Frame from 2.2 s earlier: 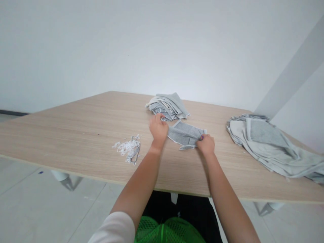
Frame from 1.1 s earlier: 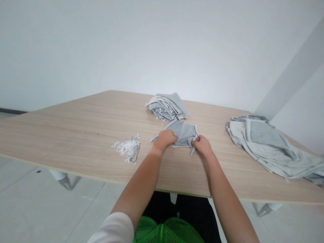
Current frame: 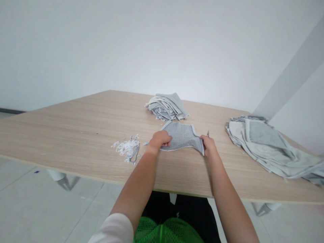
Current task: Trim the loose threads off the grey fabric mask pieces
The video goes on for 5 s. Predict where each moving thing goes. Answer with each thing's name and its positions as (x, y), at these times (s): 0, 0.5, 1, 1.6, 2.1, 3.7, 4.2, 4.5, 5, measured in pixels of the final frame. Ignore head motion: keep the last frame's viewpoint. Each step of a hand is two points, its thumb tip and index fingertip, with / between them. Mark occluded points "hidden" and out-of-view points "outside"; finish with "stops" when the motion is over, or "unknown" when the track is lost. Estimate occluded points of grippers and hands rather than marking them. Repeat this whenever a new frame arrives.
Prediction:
grey fabric mask piece: (181, 136) (173, 132) (172, 132) (174, 136) (177, 143) stops
purple thread snips: (208, 135) (201, 134) (199, 132) (203, 129) (206, 129) hidden hidden (191, 138) (191, 137)
left hand: (173, 139)/(170, 146) (192, 139)/(189, 142) (187, 134)/(187, 134) (187, 135)/(192, 129) (191, 137)/(191, 136) (189, 129)/(189, 132) (189, 131)/(189, 132) stops
right hand: (199, 137)/(201, 138) (192, 137)/(193, 137) (186, 136)/(193, 134) (192, 134)/(199, 134) (195, 131)/(203, 135) unknown

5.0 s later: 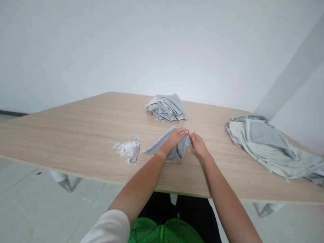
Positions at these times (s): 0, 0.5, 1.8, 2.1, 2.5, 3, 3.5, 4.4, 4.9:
grey fabric mask piece: (175, 145) (175, 145) (176, 148) (178, 150) (181, 150) (182, 147) (181, 148) (179, 152) (179, 151)
purple thread snips: (191, 138) (191, 138) hidden (199, 137) (200, 140) (205, 140) (206, 138) (199, 135) (198, 134)
left hand: (189, 133)/(189, 134) (189, 133)/(189, 134) (186, 129)/(189, 138) (183, 140)/(184, 143) (181, 140)/(185, 140) (176, 138)/(173, 136) (175, 135)/(176, 134) (193, 138)/(193, 138) (191, 138)/(193, 136)

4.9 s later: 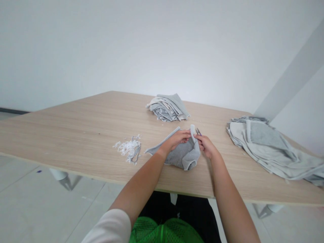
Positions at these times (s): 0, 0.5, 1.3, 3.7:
purple thread snips: (199, 134) (198, 141) (200, 132) (199, 133)
right hand: (193, 136)/(198, 140) (194, 140)/(199, 143) (193, 135)/(196, 138) (190, 135)/(192, 136)

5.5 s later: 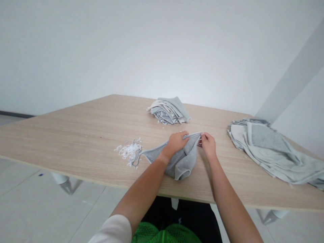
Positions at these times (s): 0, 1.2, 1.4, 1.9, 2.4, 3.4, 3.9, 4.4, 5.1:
grey fabric mask piece: (179, 156) (210, 138) (203, 145) (213, 150) (195, 160) (187, 148) (209, 147) (183, 158) (175, 163)
left hand: (189, 139)/(189, 137) (155, 102)/(160, 108) (152, 101)/(156, 110) (148, 102)/(154, 110) (171, 116)/(171, 118) (173, 129)/(180, 127) (164, 123)/(166, 122) (174, 118)/(172, 130) (184, 126)/(186, 130)
right hand: (202, 133)/(199, 137) (283, 109)/(282, 110) (276, 117)/(271, 119) (285, 126)/(277, 126) (239, 131)/(238, 128) (224, 107)/(221, 108) (277, 103)/(276, 101) unknown

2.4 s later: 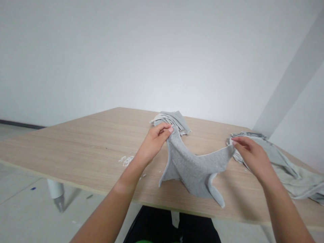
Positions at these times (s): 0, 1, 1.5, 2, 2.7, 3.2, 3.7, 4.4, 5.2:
grey fabric mask piece: (195, 169) (188, 158) (207, 157) (185, 166) (177, 172) (178, 169) (178, 169) (180, 171) (180, 173)
left hand: (174, 130)/(174, 132) (176, 141)/(181, 139) (168, 136)/(170, 134) (177, 131)/(175, 141) (185, 138)/(186, 142) (186, 139)/(186, 139) (189, 140)/(188, 141) (190, 141)/(189, 144) (190, 143)/(190, 145)
right hand: (233, 143)/(232, 140) (217, 123)/(215, 123) (260, 120)/(260, 118) unknown

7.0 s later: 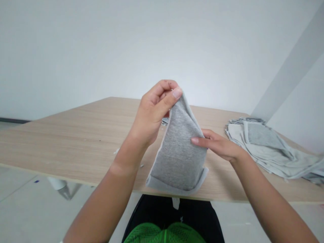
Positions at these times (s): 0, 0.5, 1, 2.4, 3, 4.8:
grey fabric mask piece: (178, 148) (188, 147) (189, 130) (198, 146) (191, 140) (183, 167)
left hand: (183, 90)/(178, 95) (169, 84)/(164, 89) (164, 85)/(158, 89) (159, 102)/(158, 106) (156, 135)/(153, 137) unknown
right hand: (192, 140)/(187, 144) (209, 134)/(208, 133) (232, 128)/(230, 125) (243, 127)/(240, 129) (233, 147)/(229, 146) (202, 143)/(202, 144)

